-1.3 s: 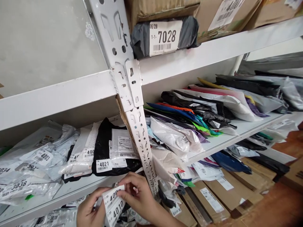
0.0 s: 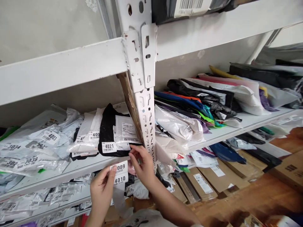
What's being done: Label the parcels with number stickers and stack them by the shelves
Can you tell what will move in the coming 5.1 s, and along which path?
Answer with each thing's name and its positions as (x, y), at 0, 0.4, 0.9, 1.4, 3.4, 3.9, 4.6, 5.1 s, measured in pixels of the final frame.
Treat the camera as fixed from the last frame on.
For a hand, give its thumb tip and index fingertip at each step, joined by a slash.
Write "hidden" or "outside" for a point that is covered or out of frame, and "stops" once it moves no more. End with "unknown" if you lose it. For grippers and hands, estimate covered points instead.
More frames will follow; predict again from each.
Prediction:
white sticker backing strip: (119, 186) (117, 189) (131, 176) (118, 185) hidden (101, 178) stops
number sticker 4021: (109, 147) (109, 147) (109, 147) (109, 147) (109, 149) (104, 150) (106, 151) (108, 156)
number sticker 4009: (120, 168) (117, 166) (133, 169) (112, 165) hidden hidden hidden hidden
black plastic mailer bag: (112, 131) (111, 130) (114, 127) (107, 132) (114, 133) (107, 133) (106, 131) (104, 131)
left hand: (116, 168)/(117, 167) (112, 168)/(115, 165) (129, 165)/(134, 161) (104, 163)/(107, 160) unknown
right hand: (131, 154)/(128, 147) (130, 140)/(125, 140) (130, 143)/(123, 141) (125, 156)/(121, 150) (107, 149)/(108, 140) (102, 148)/(102, 145) (111, 151)/(107, 153) (113, 155)/(111, 157)

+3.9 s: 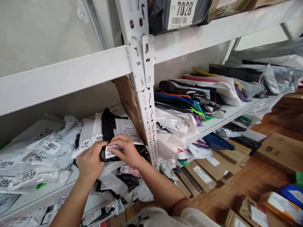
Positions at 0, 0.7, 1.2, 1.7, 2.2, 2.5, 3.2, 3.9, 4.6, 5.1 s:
white sticker backing strip: (110, 181) (111, 181) (111, 180) (112, 181) (114, 182) (114, 183) (115, 184) (115, 183) (111, 179) (115, 194)
number sticker 4021: (111, 151) (112, 152) (116, 157) (114, 155) (118, 155) (114, 159) (119, 159) (116, 157) (108, 210) (137, 152)
left hand: (103, 148)/(106, 143) (98, 153)/(109, 147) (102, 152)/(113, 145) (104, 149)/(113, 147) (107, 152)/(113, 152) (107, 153)/(114, 146) (102, 153)/(116, 147) (115, 154)/(124, 153) (104, 150)/(113, 141) (109, 184)/(104, 171)
right hand: (108, 150)/(108, 147) (117, 152)/(113, 155) (121, 155)/(118, 157) (121, 155)/(117, 158) (125, 152)/(127, 144) (119, 158)/(117, 151) (123, 163)/(121, 167) (124, 156)/(125, 158) (123, 226)/(125, 209) (126, 193)/(135, 161)

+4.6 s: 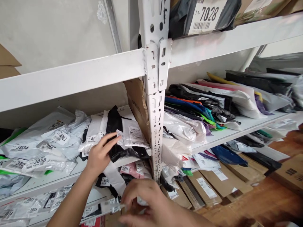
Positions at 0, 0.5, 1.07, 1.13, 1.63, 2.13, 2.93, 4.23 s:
white sticker backing strip: (114, 177) (116, 192) (115, 195) (111, 211) (115, 186) (119, 189) (130, 175) (142, 194)
number sticker 4021: (110, 206) (142, 154) (137, 144) (146, 134) (117, 121) (131, 143) (138, 130) (131, 126)
number sticker 4009: hidden (118, 177) (120, 168) (128, 155) (113, 154) (116, 153) stops
number sticker 4010: hidden (113, 198) (117, 185) (109, 211) (118, 173) (120, 181) (128, 157) (130, 141)
left hand: (109, 148)/(118, 140) (111, 181)/(108, 167) (108, 183)/(99, 201) (101, 187)/(98, 206) (115, 159)/(113, 159) (118, 176)/(118, 179) (123, 163)/(123, 162) (131, 184)/(125, 199)
right hand: (123, 224)/(126, 209) (128, 193)/(139, 163) (130, 165)/(144, 150) (133, 158)/(147, 144) (111, 152)/(120, 128) (126, 179)/(134, 151) (134, 155)/(143, 138) (131, 145)/(133, 133)

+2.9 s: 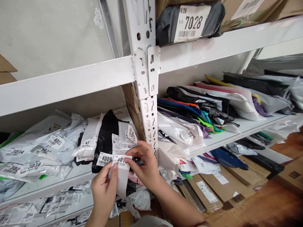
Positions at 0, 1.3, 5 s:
white sticker backing strip: (122, 180) (135, 199) hidden
number sticker 4021: (132, 134) (127, 130) hidden
number sticker 4010: (121, 161) (125, 144) hidden
left hand: (116, 167)/(118, 166) (125, 189)/(118, 205) unknown
right hand: (127, 159)/(136, 142) (126, 149)/(129, 136) unknown

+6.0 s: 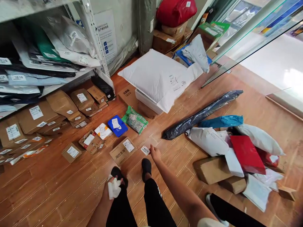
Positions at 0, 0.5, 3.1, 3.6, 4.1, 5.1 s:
white sticker backing strip: (114, 188) (118, 165) hidden (111, 168) (99, 163) hidden
number sticker 4021: (145, 150) (140, 141) hidden (135, 151) (128, 150) (87, 109)
brown cardboard box with Chinese print: (123, 151) (123, 151) hidden (122, 158) (114, 153) (89, 102)
left hand: (117, 176)/(114, 178) (120, 160)/(120, 159) unknown
right hand: (151, 143)/(150, 152) (142, 134)/(142, 140) unknown

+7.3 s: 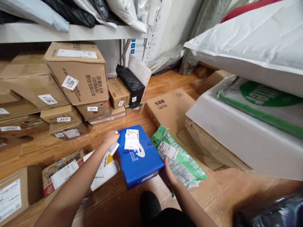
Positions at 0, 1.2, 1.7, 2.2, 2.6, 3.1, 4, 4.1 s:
white sticker backing strip: (114, 147) (123, 121) (101, 81) (103, 77) (104, 82) (104, 85) (81, 191) (78, 207)
blue box: (138, 154) (138, 73) (121, 76) (120, 70) (122, 70) (118, 72) (117, 78) (117, 78)
left hand: (118, 133)/(119, 137) (145, 102)/(146, 81) (124, 79)/(119, 74) (120, 67)/(119, 69) (119, 72)/(122, 69) (117, 81)/(116, 73) unknown

